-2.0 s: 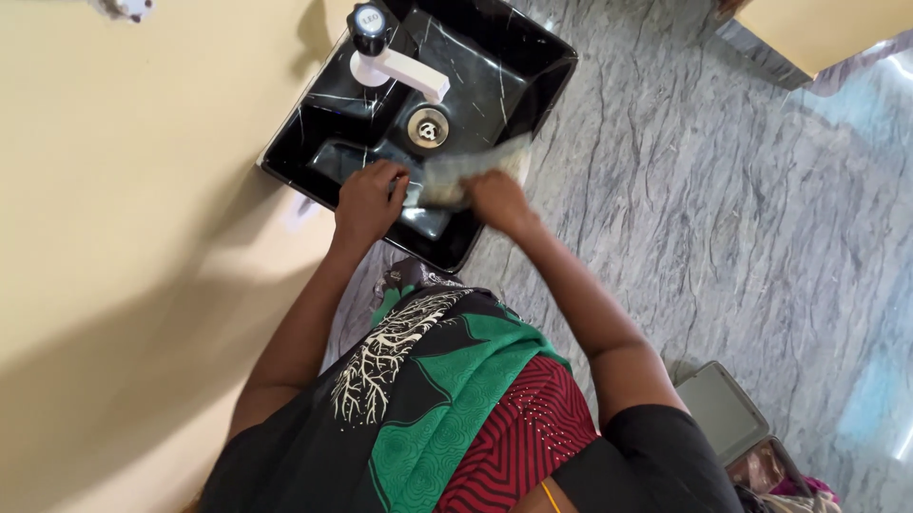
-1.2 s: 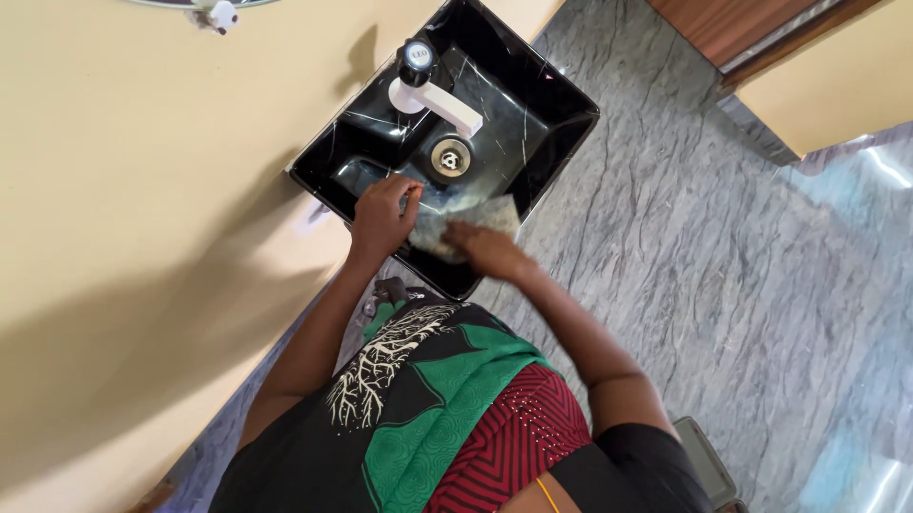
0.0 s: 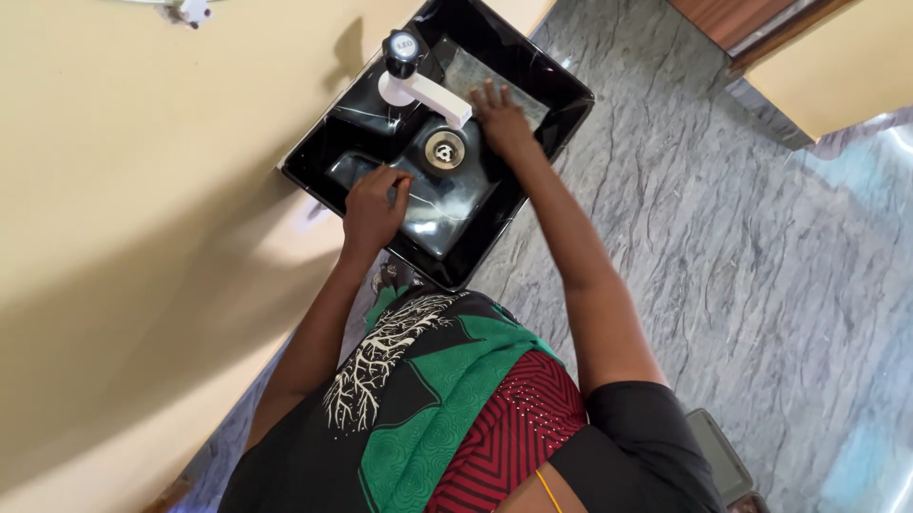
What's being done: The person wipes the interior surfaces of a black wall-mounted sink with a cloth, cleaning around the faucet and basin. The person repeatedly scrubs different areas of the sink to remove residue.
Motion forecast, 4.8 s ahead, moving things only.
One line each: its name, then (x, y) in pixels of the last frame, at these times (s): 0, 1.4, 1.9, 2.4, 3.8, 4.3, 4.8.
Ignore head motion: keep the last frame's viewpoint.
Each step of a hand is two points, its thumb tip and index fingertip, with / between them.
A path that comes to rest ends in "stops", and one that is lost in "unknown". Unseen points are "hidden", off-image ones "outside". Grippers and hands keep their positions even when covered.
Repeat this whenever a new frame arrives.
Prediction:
grey cleaning cloth: (492, 94) (431, 244) (428, 241) (418, 240) (393, 202) (350, 190) (423, 238)
left hand: (408, 180)/(407, 179) (408, 185)/(407, 184) (409, 184)/(407, 184) (409, 185)/(407, 185) (398, 217)/(395, 201) (363, 188)/(359, 182) (421, 227)/(409, 200)
right hand: (478, 114)/(474, 88) (451, 285)/(446, 270) (407, 279)/(433, 254) (414, 283)/(432, 263) (412, 245)/(398, 233) (457, 233)/(454, 221) (460, 227)/(462, 218)

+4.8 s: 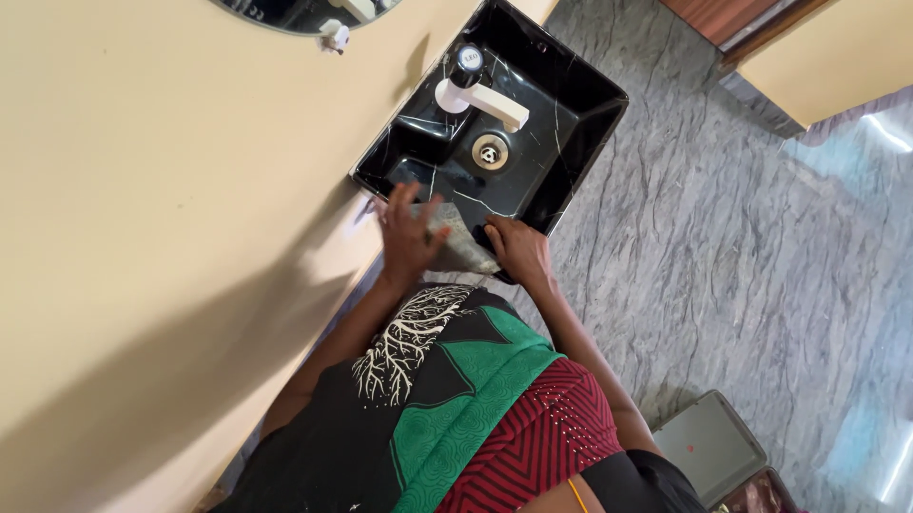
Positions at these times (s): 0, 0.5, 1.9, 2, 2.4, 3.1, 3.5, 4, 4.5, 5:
grey cleaning cloth: (449, 238) (436, 230) (418, 211) (415, 208) (393, 193) (426, 213) (416, 200) (443, 219) (420, 192) (434, 186)
left hand: (448, 227)/(435, 200) (430, 219)/(421, 214) (469, 235)/(422, 223) (465, 235)/(424, 220) (396, 181)/(377, 174) (434, 201)/(383, 196) (432, 192)/(408, 187) (467, 219)/(440, 191) (478, 227)/(447, 209) (494, 227)/(498, 185)
right hand: (486, 227)/(487, 218) (487, 230)/(488, 221) (483, 233)/(480, 227) (485, 234)/(482, 228) (492, 236)/(487, 228) (489, 233)/(484, 226) (494, 229)/(488, 222) (502, 220)/(495, 214) stops

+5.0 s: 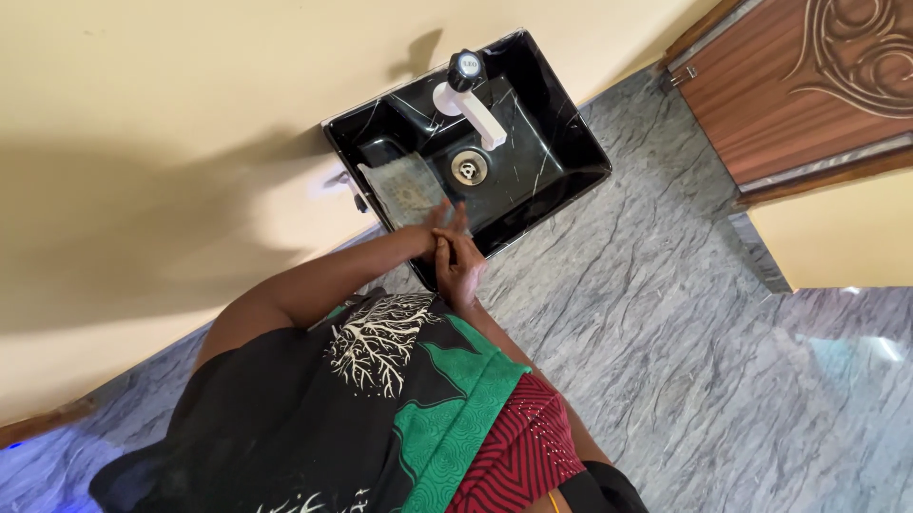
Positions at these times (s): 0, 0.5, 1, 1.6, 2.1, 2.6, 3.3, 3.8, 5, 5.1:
grey cleaning cloth: (405, 191) (426, 201) (478, 188) (413, 193) hidden hidden (422, 129) (425, 141) (440, 265) (423, 252)
left hand: (446, 252)/(465, 215) (415, 156)/(418, 147) (407, 147)/(411, 141) (375, 152)/(385, 140) (397, 164)/(401, 145) (387, 165)/(400, 146) (393, 172)/(404, 151) (400, 179)/(406, 152) (405, 181)/(410, 171) (406, 179)/(410, 169)
right hand: (443, 236)/(440, 229) (413, 238)/(398, 205) (477, 215)/(487, 180) (408, 224)/(401, 198) (394, 235)/(379, 205) (374, 216)/(377, 185) (404, 150)/(418, 121) (395, 157)/(406, 128) (430, 286)/(431, 266) (413, 277)/(415, 269)

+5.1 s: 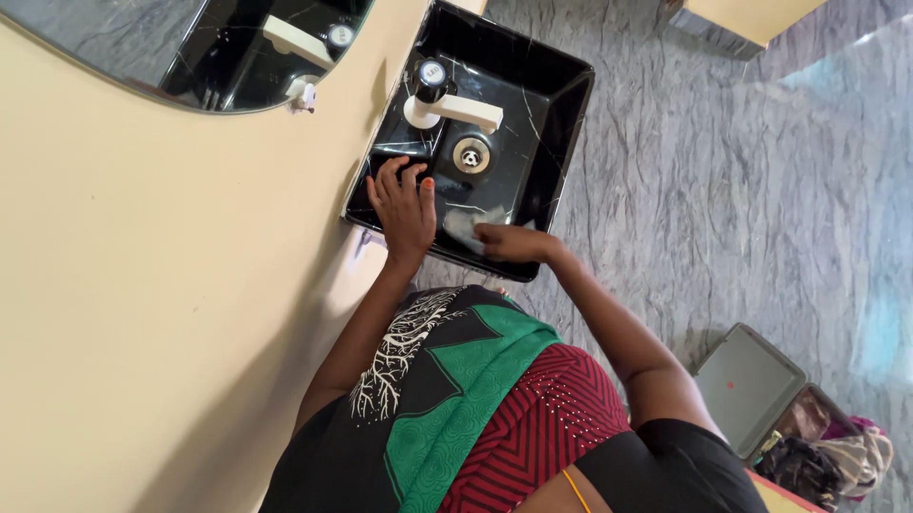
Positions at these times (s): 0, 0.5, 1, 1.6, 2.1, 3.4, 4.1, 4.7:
grey cleaning cloth: (475, 228) (431, 51) (387, 50) (412, 61) (426, 91) (382, 53) (416, 87) (468, 43)
left hand: (429, 179)/(423, 167) (396, 69)/(412, 50) (384, 66)/(395, 46) (398, 72)/(400, 51) (399, 68)/(399, 56) (366, 64)/(385, 45) (374, 64)/(392, 52) (375, 62)/(401, 56)
right hand: (482, 254)/(477, 246) (429, 101)/(420, 75) (388, 57)/(385, 42) (413, 96)/(417, 58) (442, 126)/(422, 86) (379, 19)/(387, 43) (437, 114)/(439, 91) (471, 54)/(480, 11)

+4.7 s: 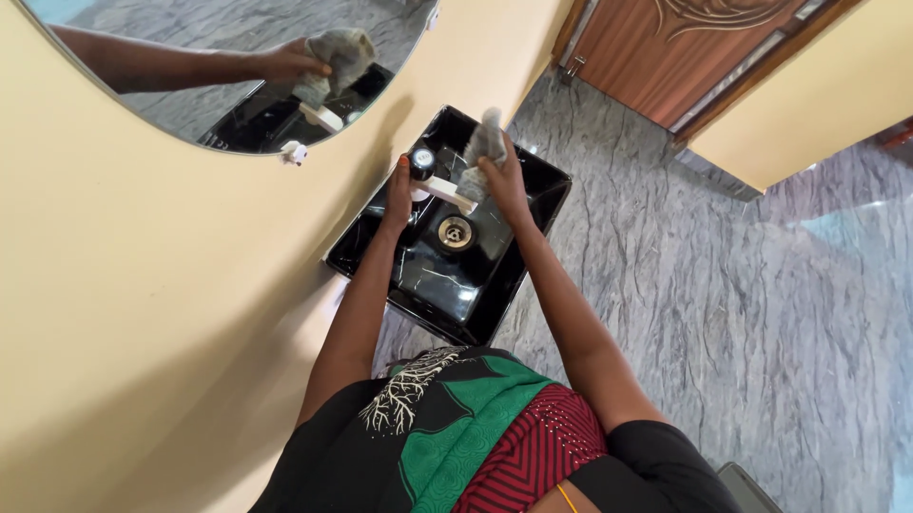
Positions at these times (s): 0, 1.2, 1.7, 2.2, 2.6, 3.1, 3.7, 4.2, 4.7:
grey cleaning cloth: (481, 154) (432, 169) (450, 199) (449, 167) (447, 166) (436, 167) (437, 173) stops
left hand: (402, 159)/(424, 156) (428, 162)/(407, 163) (413, 165)/(409, 150) (444, 168)/(437, 155) (439, 156)/(433, 143) (436, 177)/(427, 145) (439, 175)/(441, 156) (441, 180)/(442, 160) (442, 179)/(435, 152)
right hand: (482, 163)/(493, 132) (456, 150)/(454, 130) (497, 168)/(490, 169) (472, 173)/(475, 156) (479, 184)/(471, 179) (464, 203)/(454, 200) (504, 184)/(506, 175) (522, 185)/(513, 181) (513, 187)/(500, 189)

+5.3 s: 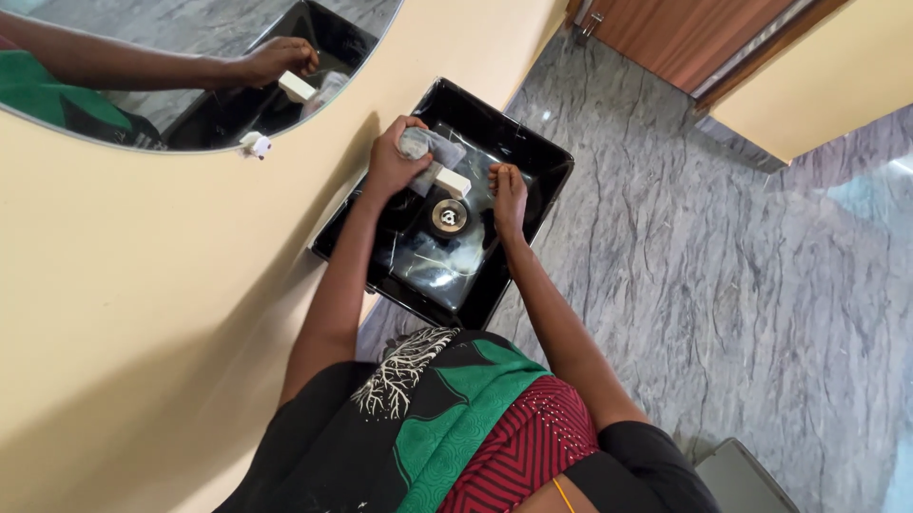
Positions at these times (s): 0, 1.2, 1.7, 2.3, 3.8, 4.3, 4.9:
grey cleaning cloth: (428, 155) (454, 180) (488, 237) (384, 157) (445, 267) (478, 199) (490, 211)
left hand: (433, 157)/(424, 129) (461, 194)/(468, 163) (479, 233)/(495, 207) (411, 204)/(387, 160) (437, 237)/(442, 232) (434, 235)/(435, 217) (440, 238)/(443, 232)
right hand: (504, 165)/(491, 169) (505, 165)/(492, 168) (509, 165)/(496, 167) (507, 170)/(495, 171) (452, 240)/(461, 209) (515, 191)/(523, 175) (468, 212)/(497, 185)

